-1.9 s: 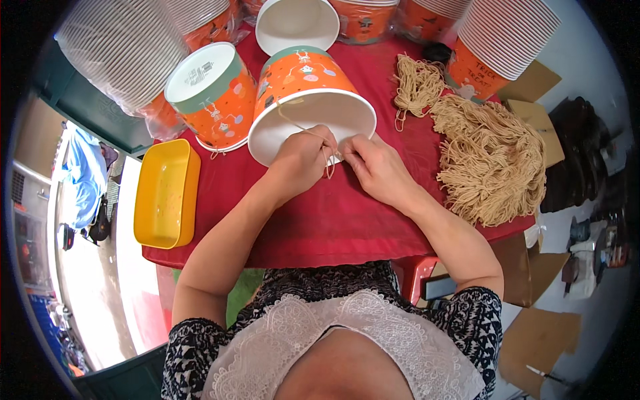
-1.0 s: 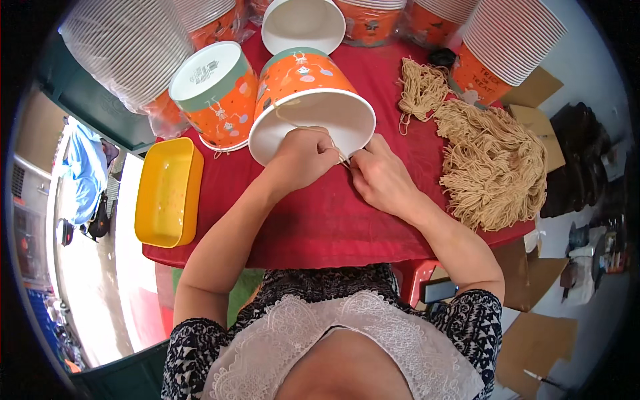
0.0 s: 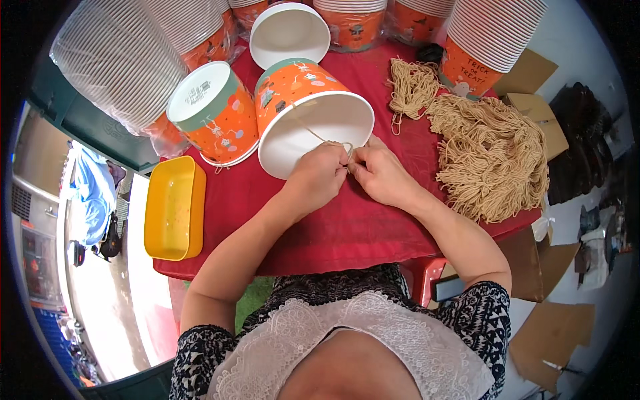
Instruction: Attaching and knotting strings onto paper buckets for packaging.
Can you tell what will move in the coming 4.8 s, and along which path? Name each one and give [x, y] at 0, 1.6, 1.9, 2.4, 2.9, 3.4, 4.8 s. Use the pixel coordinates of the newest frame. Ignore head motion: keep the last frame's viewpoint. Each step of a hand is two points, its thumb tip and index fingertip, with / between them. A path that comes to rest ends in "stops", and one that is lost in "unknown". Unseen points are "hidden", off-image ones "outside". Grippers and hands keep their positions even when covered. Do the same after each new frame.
left hand: [341, 169]/[342, 164] [341, 164]/[338, 166] [342, 164]/[339, 165] [341, 159]/[340, 162] [337, 156]/[340, 158] [333, 164]/[331, 161] [334, 163]/[330, 161]
right hand: [352, 165]/[354, 166] [354, 165]/[350, 147] [356, 168]/[354, 157] [348, 167]/[351, 160] [348, 160]/[350, 157] [348, 161]/[350, 158] [349, 164]/[347, 162]

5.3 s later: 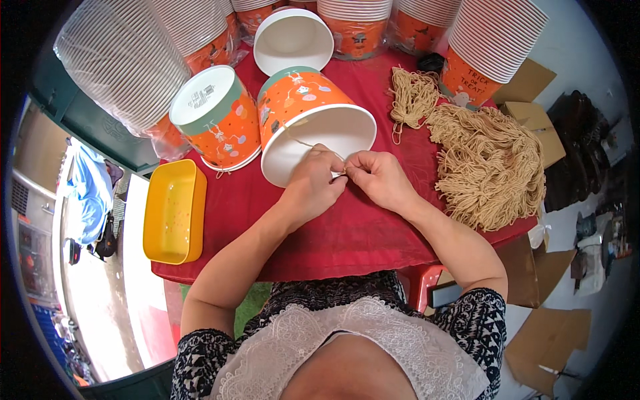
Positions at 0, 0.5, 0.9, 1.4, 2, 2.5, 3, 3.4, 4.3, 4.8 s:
orange paper bucket with string handle: [313, 120] [310, 120] [310, 121] [309, 122] [331, 92] [300, 169] [92, 144] [103, 140] [149, 103] [195, 82]
nested orange buckets with string handles: [216, 118] [216, 118] [216, 118] [216, 118] [216, 118] [216, 118] [216, 118] [212, 125] [230, 194] [230, 194]
left hand: [338, 178]/[338, 170] [336, 174]/[331, 176] [331, 177]/[327, 178] [329, 178]/[324, 180] [323, 197]/[303, 211] [264, 176]/[206, 104] [83, 167]/[39, 163] [97, 154]/[55, 151] [159, 111]/[85, 94] [197, 82]/[126, 70]
right hand: [353, 171]/[349, 172] [353, 172]/[352, 171] [361, 172]/[364, 169] [365, 172]/[368, 170] [376, 135]/[372, 149] [364, 165]/[363, 145] [291, 130]/[277, 101] [239, 100]/[237, 86] [282, 104]/[273, 75] [367, 125]/[364, 110]

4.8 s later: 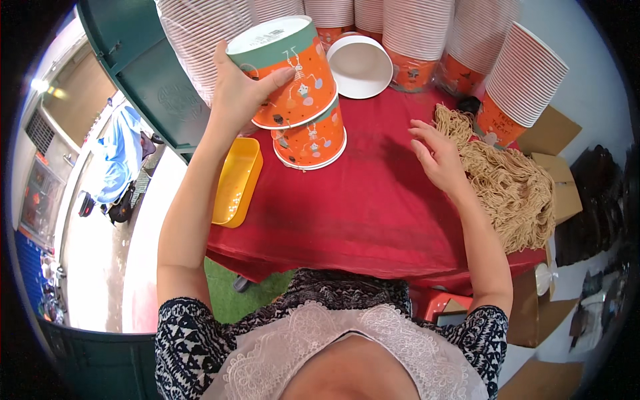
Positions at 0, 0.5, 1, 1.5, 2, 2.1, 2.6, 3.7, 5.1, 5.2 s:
orange paper bucket with string handle: [286, 73] [302, 94] [301, 107] [305, 112] [305, 115] [305, 115] [305, 116] [323, 108] [336, 105] [336, 105]
left hand: [291, 73]/[224, 43] [305, 99]/[251, 65] [304, 118]/[252, 72] [309, 127]/[264, 79] [307, 130]/[265, 81] [307, 130]/[266, 81] [306, 134]/[272, 84] [308, 94]/[296, 94] [347, 57]/[345, 39] [344, 54]/[344, 39]
right hand: [413, 144]/[412, 132] [420, 154]/[416, 149] [420, 155]/[413, 152] [420, 156]/[413, 156] [417, 159]/[412, 160] [417, 160]/[411, 161] [412, 162]/[409, 164] [411, 169]/[410, 165] [407, 174]/[406, 174] [406, 174]/[405, 175]

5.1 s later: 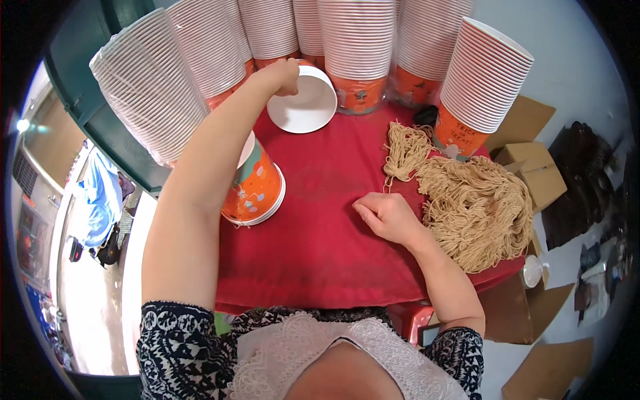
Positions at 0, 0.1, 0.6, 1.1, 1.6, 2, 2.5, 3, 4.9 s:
short stack of paper buckets: [302, 97] [301, 98] [300, 98] [326, 124] [390, 135] [397, 129] [409, 131] [399, 133] [512, 31]
plastic-wrapped stack of paper buckets: [357, 52] [357, 52] [357, 52] [357, 52] [357, 52] [350, 35] [348, 48] [304, 52] [259, 48]
left hand: [289, 90]/[286, 70] [287, 86]/[286, 69] [283, 78]/[290, 69] [320, 83]/[319, 82] [405, 60]/[399, 46] outside outside outside [401, 74]/[384, 61]
right hand: [358, 209]/[358, 209] [357, 210]/[357, 209] [356, 212]/[357, 211] [369, 186]/[384, 151] [399, 175]/[407, 154] [411, 176]/[415, 157] [417, 173]/[424, 153] [412, 174]/[417, 154] [542, 22]/[538, 34]

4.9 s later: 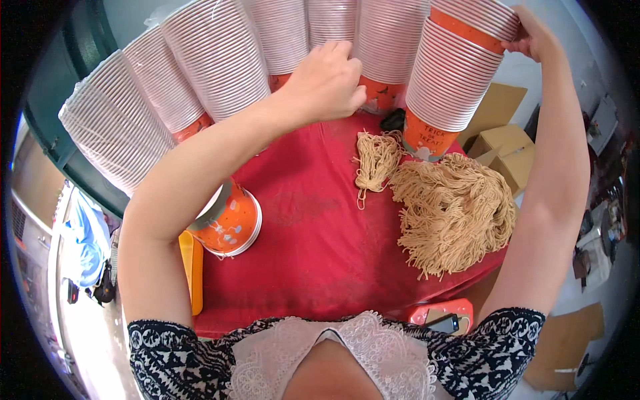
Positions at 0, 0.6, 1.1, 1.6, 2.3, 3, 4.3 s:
short stack of paper buckets: [474, 22] [518, 71] [489, 189] [356, 197] hidden hidden hidden
tall unwrapped stack of paper buckets: [451, 83] [471, 99] [436, 162] [332, 147] [314, 150] [303, 167] [310, 176]
orange paper bucket without handle: hidden hidden hidden hidden hidden [321, 190] [326, 204]
left hand: [360, 87]/[342, 76] [399, 96]/[407, 119] [366, 123]/[403, 120] [290, 113]/[307, 106] [303, 79]/[305, 97] [283, 201]/[273, 184] [277, 215]/[276, 188]
right hand: [505, 8]/[501, 20] [561, 95]/[548, 96] [557, 201]/[555, 171] [406, 196]/[382, 157] [371, 176]/[359, 142] [358, 189]/[369, 170] [369, 212]/[368, 186]

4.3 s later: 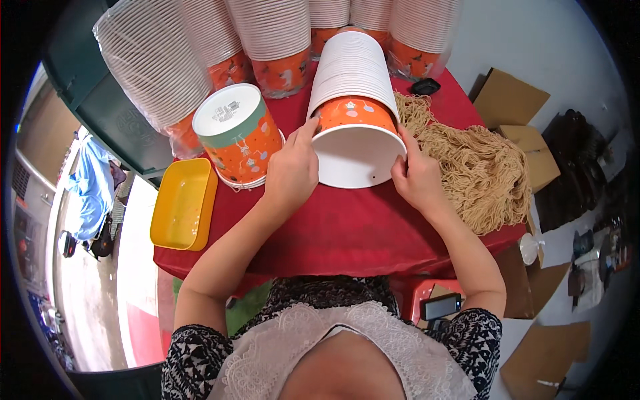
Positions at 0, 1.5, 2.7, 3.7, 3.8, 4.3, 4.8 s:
orange paper bucket without handle: [357, 143] [312, 171] [303, 174] stops
small bundle of tan strings: [413, 111] [413, 111] [403, 114] [436, 226] [434, 235] [395, 235] [396, 229]
left hand: [306, 147]/[310, 118] [318, 225]/[321, 210] [294, 235]/[294, 219] [415, 213]/[416, 168] [422, 214]/[418, 179] [393, 205]/[395, 201] [396, 211]/[393, 206]
right hand: [397, 160]/[400, 133] [454, 181]/[456, 175] [404, 135]/[406, 124] [446, 184]/[434, 161] [444, 192]/[430, 168] [422, 202]/[420, 189] [417, 208]/[419, 194]

